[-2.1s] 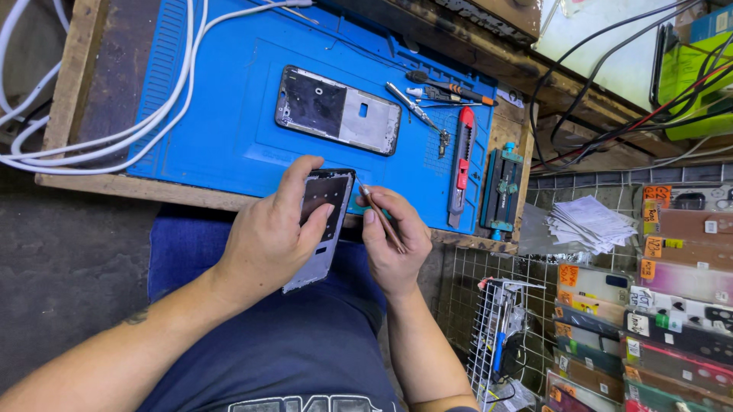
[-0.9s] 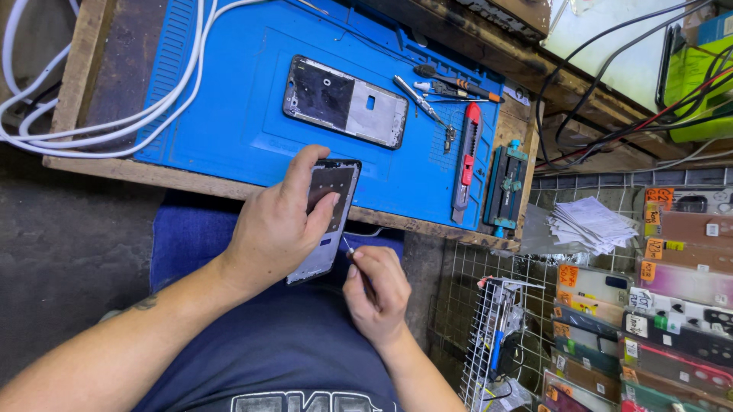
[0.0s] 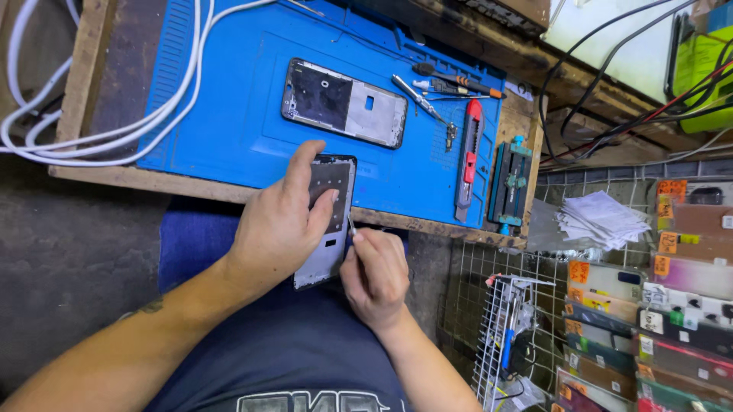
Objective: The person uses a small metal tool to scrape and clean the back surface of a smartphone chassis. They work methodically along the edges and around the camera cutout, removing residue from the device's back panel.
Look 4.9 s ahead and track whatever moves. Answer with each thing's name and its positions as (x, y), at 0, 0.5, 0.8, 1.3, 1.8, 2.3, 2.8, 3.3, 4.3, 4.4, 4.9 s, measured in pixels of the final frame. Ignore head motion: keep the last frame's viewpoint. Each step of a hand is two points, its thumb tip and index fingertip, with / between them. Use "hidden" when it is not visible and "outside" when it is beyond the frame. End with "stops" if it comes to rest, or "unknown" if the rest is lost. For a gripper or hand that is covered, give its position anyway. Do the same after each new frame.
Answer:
small scraper with copper-colored handle: (359, 250) (361, 253) (359, 246) (366, 248) (363, 235) (361, 231) (359, 237) (360, 231) (380, 261) (380, 266) (390, 285)
left hand: (332, 195)/(315, 140) (334, 195)/(317, 144) (330, 193)/(309, 141) (338, 199)/(318, 154) (337, 197)/(312, 157) (336, 197)/(310, 158) (334, 199)/(308, 158) (335, 198)/(309, 158) (308, 165)/(276, 164) (306, 163)/(278, 160) (303, 162)/(273, 163)
right hand: (352, 245)/(355, 232) (354, 246)/(358, 234) (351, 240)/(357, 228) (358, 238)/(365, 225) (354, 237)/(361, 225) (353, 235)/(358, 221) (351, 236)/(356, 223) (354, 231)/(358, 218) (370, 264)/(371, 248) (371, 267)/(372, 252) (378, 279)/(380, 266)

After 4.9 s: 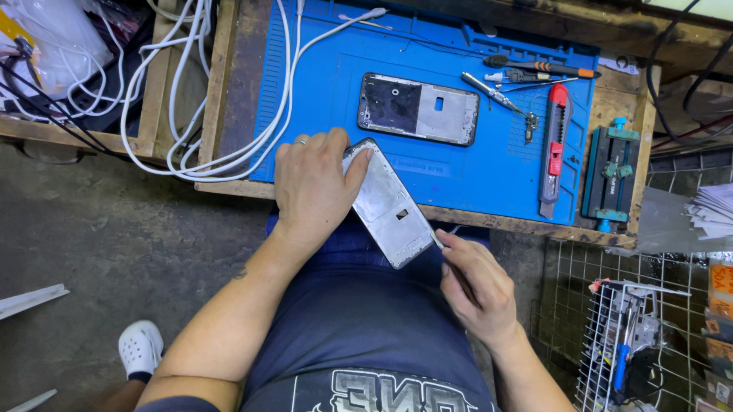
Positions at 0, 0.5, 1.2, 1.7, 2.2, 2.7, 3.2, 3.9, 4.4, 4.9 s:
silver phone chassis with black rim: (385, 204) (383, 202) (383, 201) (383, 201) (381, 202) (378, 202) (373, 203) (395, 203) (549, 186) (486, 174)
small scraper with copper-colored handle: (457, 271) (456, 272) (455, 271) (455, 272) (450, 271) (429, 238) (409, 211) (445, 181) (573, 242) (515, 210)
left hand: (370, 153)/(344, 155) (368, 152)/(342, 156) (367, 152)/(340, 155) (367, 152)/(340, 156) (366, 152)/(340, 156) (363, 154)/(339, 154) (362, 154)/(338, 154) (395, 166)/(368, 154) (443, 194)/(426, 123) (432, 197)/(442, 163)
right hand: (446, 265)/(446, 252) (444, 266)/(446, 251) (443, 264)/(446, 249) (443, 263)/(446, 249) (440, 264)/(443, 251) (421, 235)/(419, 224) (401, 213)/(396, 196) (421, 191)/(427, 168) (529, 198)/(549, 181) (484, 189)/(485, 172)

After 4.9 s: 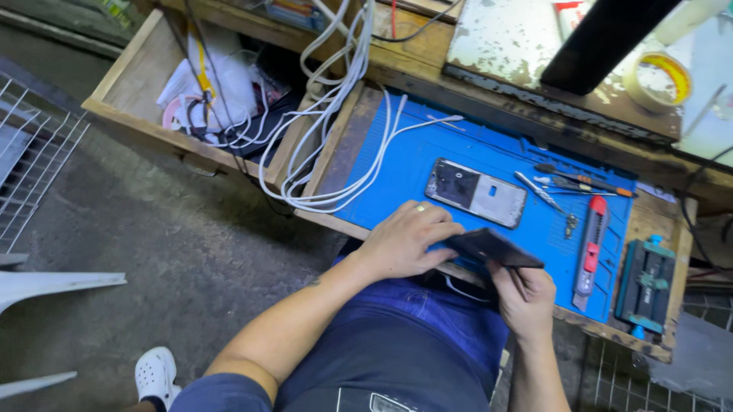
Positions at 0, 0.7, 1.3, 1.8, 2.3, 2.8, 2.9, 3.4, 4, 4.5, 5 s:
silver phone chassis with black rim: (493, 248) (470, 255) (471, 237) (466, 232) (454, 234) (448, 239) (448, 242) (450, 246) (442, 260) stops
small scraper with copper-colored handle: (517, 283) (497, 258) (504, 271) (499, 263) (512, 249) (520, 243) (512, 245) (536, 247) (513, 292) (521, 284) (509, 284)
left hand: (449, 258)/(459, 234) (432, 251)/(438, 241) (432, 251)/(433, 239) (432, 254)/(431, 238) (416, 232)/(413, 185) (421, 229)/(423, 196) (426, 247)/(429, 204) (424, 275)/(432, 219) (415, 277)/(424, 239) stops
right hand: (492, 263)/(492, 249) (477, 262)/(477, 244) (482, 254)/(481, 241) (476, 248)/(474, 237) (489, 239)/(485, 225) (508, 236)/(510, 219) (499, 233)/(500, 219) (523, 237)/(520, 228) (502, 280)/(504, 268) (504, 276)/(502, 265) (497, 276)/(499, 266)

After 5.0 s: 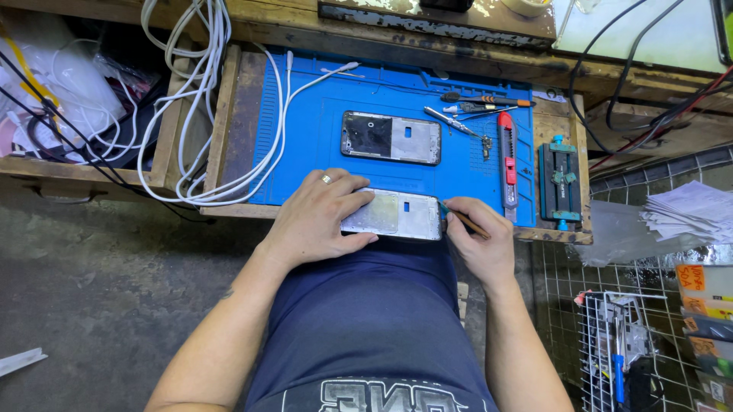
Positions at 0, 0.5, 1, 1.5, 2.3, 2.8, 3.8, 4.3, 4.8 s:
small scraper with copper-colored handle: (464, 220) (464, 212) (458, 205) (469, 209) (462, 206) (401, 195) (469, 201) (469, 202) (459, 200)
left hand: (372, 240)/(369, 196) (369, 244)/(368, 198) (366, 244)/(368, 196) (364, 245)/(365, 198) (362, 246)/(363, 199) (361, 245)/(363, 199) (363, 243)/(356, 206) stops
right hand: (451, 215)/(451, 204) (452, 212)/(446, 199) (445, 208)/(437, 197) (452, 211)/(446, 201) (446, 209)/(440, 200) (390, 202)/(383, 193) (451, 200)/(447, 198) (450, 202)/(448, 199) (442, 202)/(440, 198)

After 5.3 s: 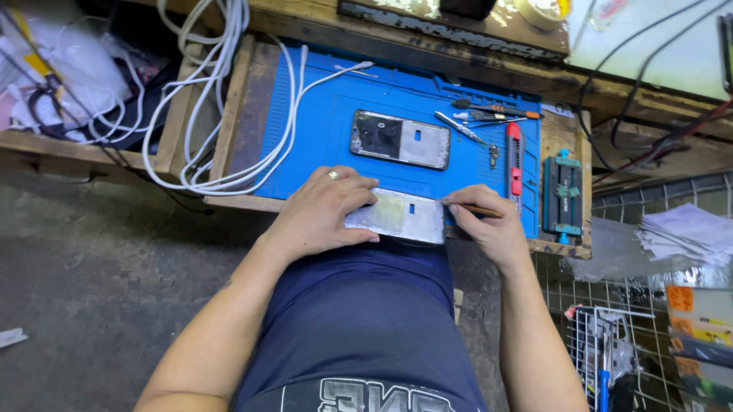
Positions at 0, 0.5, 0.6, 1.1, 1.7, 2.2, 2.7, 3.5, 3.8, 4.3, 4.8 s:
small scraper with copper-colored handle: (471, 208) (485, 208) (484, 208) (490, 204) (484, 203) (485, 200) (476, 206) (475, 204) (485, 203) (481, 202) (477, 201)
left hand: (372, 241)/(370, 203) (376, 254)/(378, 182) (383, 247)/(380, 177) (406, 361)/(426, 311) (383, 285)/(372, 284) (367, 281)/(358, 277) (364, 233)/(358, 181) (362, 241)/(352, 181) (362, 241)/(353, 173) (364, 240)/(357, 184) (368, 237)/(358, 191)
right hand: (456, 209)/(451, 203) (464, 204)/(462, 200) (466, 206)/(464, 202) (470, 202)/(469, 196) (467, 200)/(466, 193) (467, 197)/(466, 189) (457, 208)/(453, 198) (458, 205)/(454, 194) (465, 200)/(464, 187) (465, 201)/(462, 190) (460, 202)/(458, 194)

